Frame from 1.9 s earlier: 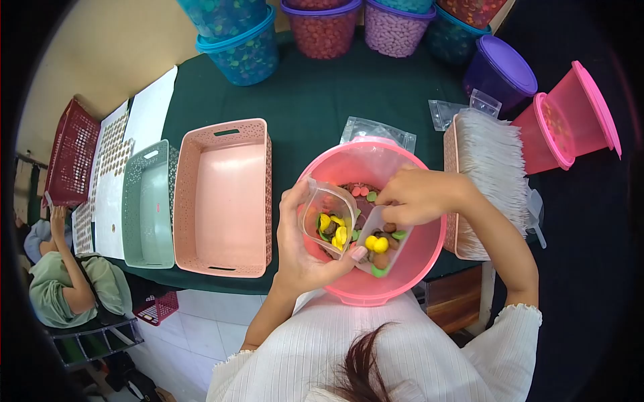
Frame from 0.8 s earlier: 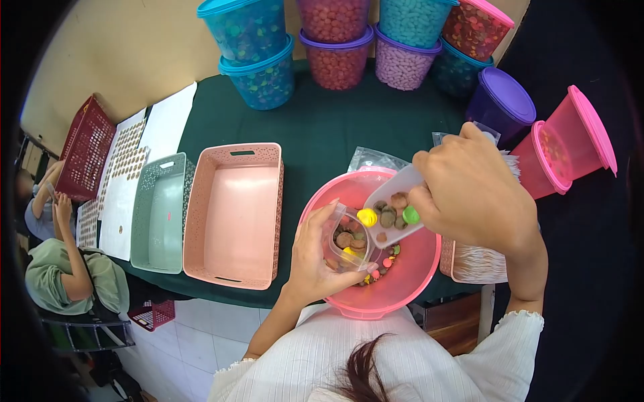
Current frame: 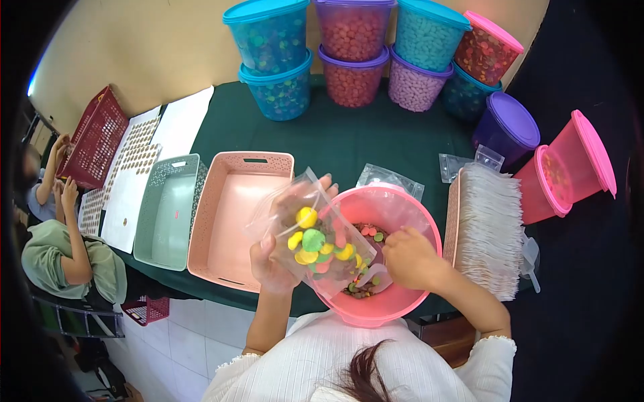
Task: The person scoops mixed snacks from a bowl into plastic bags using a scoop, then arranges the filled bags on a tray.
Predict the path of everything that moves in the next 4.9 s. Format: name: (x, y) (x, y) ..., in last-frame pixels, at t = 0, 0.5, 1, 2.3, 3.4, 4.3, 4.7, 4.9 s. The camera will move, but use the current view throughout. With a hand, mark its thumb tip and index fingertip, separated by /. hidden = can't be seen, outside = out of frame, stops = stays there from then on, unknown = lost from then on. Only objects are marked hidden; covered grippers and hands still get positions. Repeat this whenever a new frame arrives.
translucent plastic scoop: (372, 276) (378, 263) stops
clear zip bag: (314, 239) (374, 220) (382, 268) (209, 274) (181, 228) (173, 222) (178, 227) (178, 227)
left hand: (258, 237)/(300, 180) (359, 256)/(358, 194) (392, 344)/(387, 285) (136, 271)/(137, 264) (133, 243)/(129, 237) (165, 243)/(163, 261) (272, 290)/(261, 307) (290, 288)/(282, 307)
right hand: (390, 266)/(395, 259) (385, 274)/(395, 209) (429, 342)/(432, 278) (136, 267)/(134, 254) (151, 241)/(144, 235) (226, 332)/(217, 307) (517, 264)/(517, 260) (500, 265)/(501, 257)

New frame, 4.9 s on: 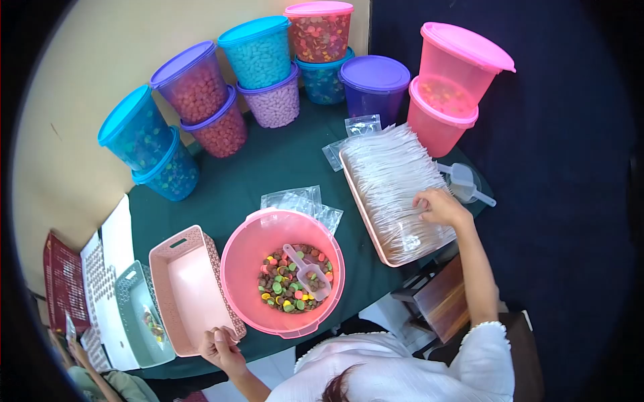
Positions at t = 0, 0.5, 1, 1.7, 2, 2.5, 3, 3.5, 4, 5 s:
clear zip bag: hidden (418, 208) (413, 163) (259, 193) (237, 325) (178, 287) (201, 302) (230, 291) (228, 297) (234, 305)
clear zip bag: hidden hidden hidden (368, 211) (385, 178) stops
left hand: (214, 330)/(223, 347) (232, 308)/(240, 328) (227, 322)/(237, 341) (171, 343)/(197, 328) (195, 331)/(193, 308) (178, 317)/(171, 317) (237, 346)/(226, 344) (175, 316)/(151, 296) (197, 304)/(178, 288) (190, 303)/(199, 311)
right hand: (422, 213)/(419, 205) (409, 197)/(409, 189) (424, 147)/(422, 144) (326, 191)/(319, 186) (244, 299)/(233, 295) (212, 326)/(196, 302) (238, 340)/(217, 322) (262, 313)/(254, 296) (266, 313)/(263, 296) (272, 307)/(259, 292)

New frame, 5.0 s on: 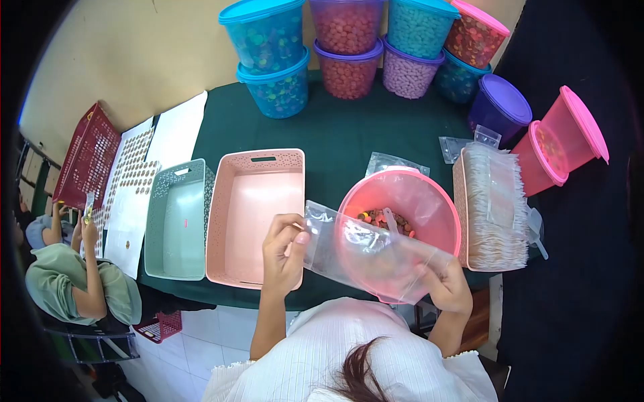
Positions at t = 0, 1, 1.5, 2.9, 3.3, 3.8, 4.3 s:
translucent plastic scoop: (391, 226) (391, 226) (391, 226) (391, 226) (391, 226) (398, 255) (394, 236)
clear zip bag: (370, 253) (364, 249) (364, 253) (351, 261) (339, 277) (307, 272) (319, 265)
left hand: (308, 233)/(307, 245) (272, 247)/(265, 230) (289, 234)/(283, 247) (371, 306)/(324, 246) (357, 307)/(356, 244) (315, 309)/(297, 239) (321, 304)/(312, 232)
right hand: (416, 267)/(403, 247) (416, 279)/(423, 244) (417, 270)/(421, 243) (397, 257)/(393, 248) (373, 263)/(364, 243) (392, 232)/(388, 226) (401, 218)/(405, 215)

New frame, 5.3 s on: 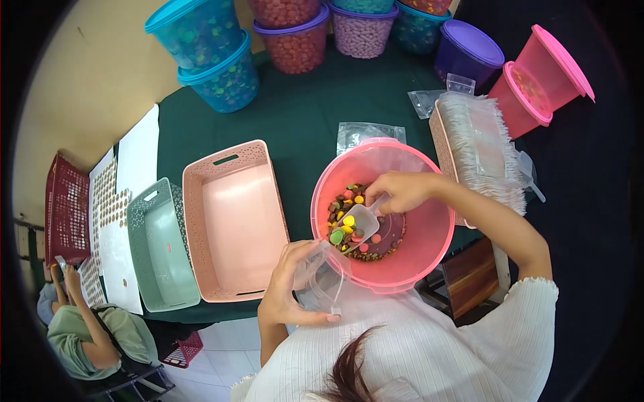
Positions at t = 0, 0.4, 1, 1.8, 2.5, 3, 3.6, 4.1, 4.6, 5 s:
translucent plastic scoop: (358, 224) (329, 237) (411, 194) (353, 225) (342, 229) (367, 251) (412, 179) (398, 200) (412, 192) (386, 231)
clear zip bag: (322, 279) (283, 275) (301, 262) (335, 232) (310, 236) (310, 227) (336, 228) (346, 237) (349, 234) (279, 245)
left hand: (335, 318)/(318, 245) (305, 320)/(270, 243) (350, 292)/(266, 226) (361, 254)/(326, 203) (333, 264)/(283, 203) (334, 256)/(283, 200) (357, 252)/(319, 196) (367, 261)/(332, 202) (364, 260)/(329, 202) (220, 271)/(246, 198)
right hand: (382, 215)/(373, 210) (358, 225)/(351, 219) (459, 194)/(448, 175) (417, 244)/(417, 231) (353, 223)/(348, 219) (382, 231)/(382, 227) (461, 161)/(451, 147) (448, 181)/(437, 161) (466, 179)/(459, 161) (421, 217)/(415, 204)

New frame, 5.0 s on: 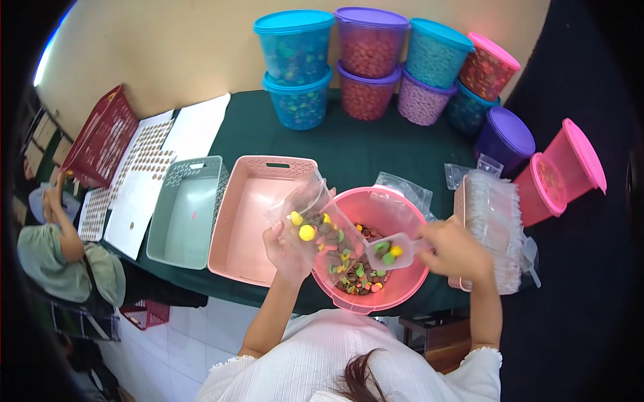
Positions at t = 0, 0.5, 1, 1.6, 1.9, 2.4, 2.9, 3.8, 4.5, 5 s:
translucent plastic scoop: (394, 251) (384, 255) (373, 258) stops
clear zip bag: (317, 227) (352, 303) (249, 361) (185, 387) (166, 355) (149, 279) (145, 235) (175, 220) (183, 228) (183, 228)
left hand: (265, 227)/(306, 187) (328, 322)/(342, 279) (214, 376)/(217, 371) (166, 399)/(162, 395) (144, 359)/(142, 356) (122, 275)/(121, 271) (118, 229)/(121, 215) (153, 223)/(160, 216) (179, 277)/(175, 286) (247, 333)/(244, 335)
right hand: (424, 251)/(422, 240) (372, 310)/(350, 268) (237, 375)/(229, 369) (165, 397)/(156, 390) (145, 357)/(142, 355) (127, 261)/(129, 265) (127, 213)/(129, 215) (153, 248)/(164, 237) (197, 321)/(211, 308) (263, 377)/(277, 365)

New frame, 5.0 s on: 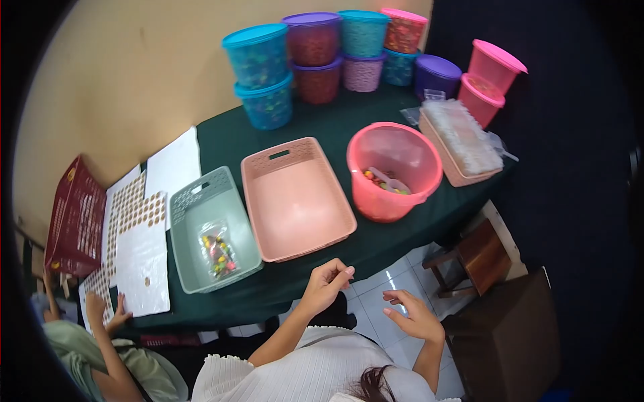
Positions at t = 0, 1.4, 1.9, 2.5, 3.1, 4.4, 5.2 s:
clear zip bag: (469, 133) (469, 133) (464, 115) (459, 251) (425, 262) (285, 214) (274, 207)
left hand: (352, 269)/(348, 278) (443, 167)/(442, 169) (450, 196)/(450, 196) (424, 275)/(397, 263) (396, 302)/(394, 296) (294, 241)/(284, 245) (248, 205)/(239, 193)
right hand: (385, 312)/(387, 295) (466, 129)/(471, 122) (478, 119)/(478, 120) (463, 231)/(459, 232) (427, 240)/(420, 239) (302, 227)/(289, 217) (308, 229)/(305, 222)

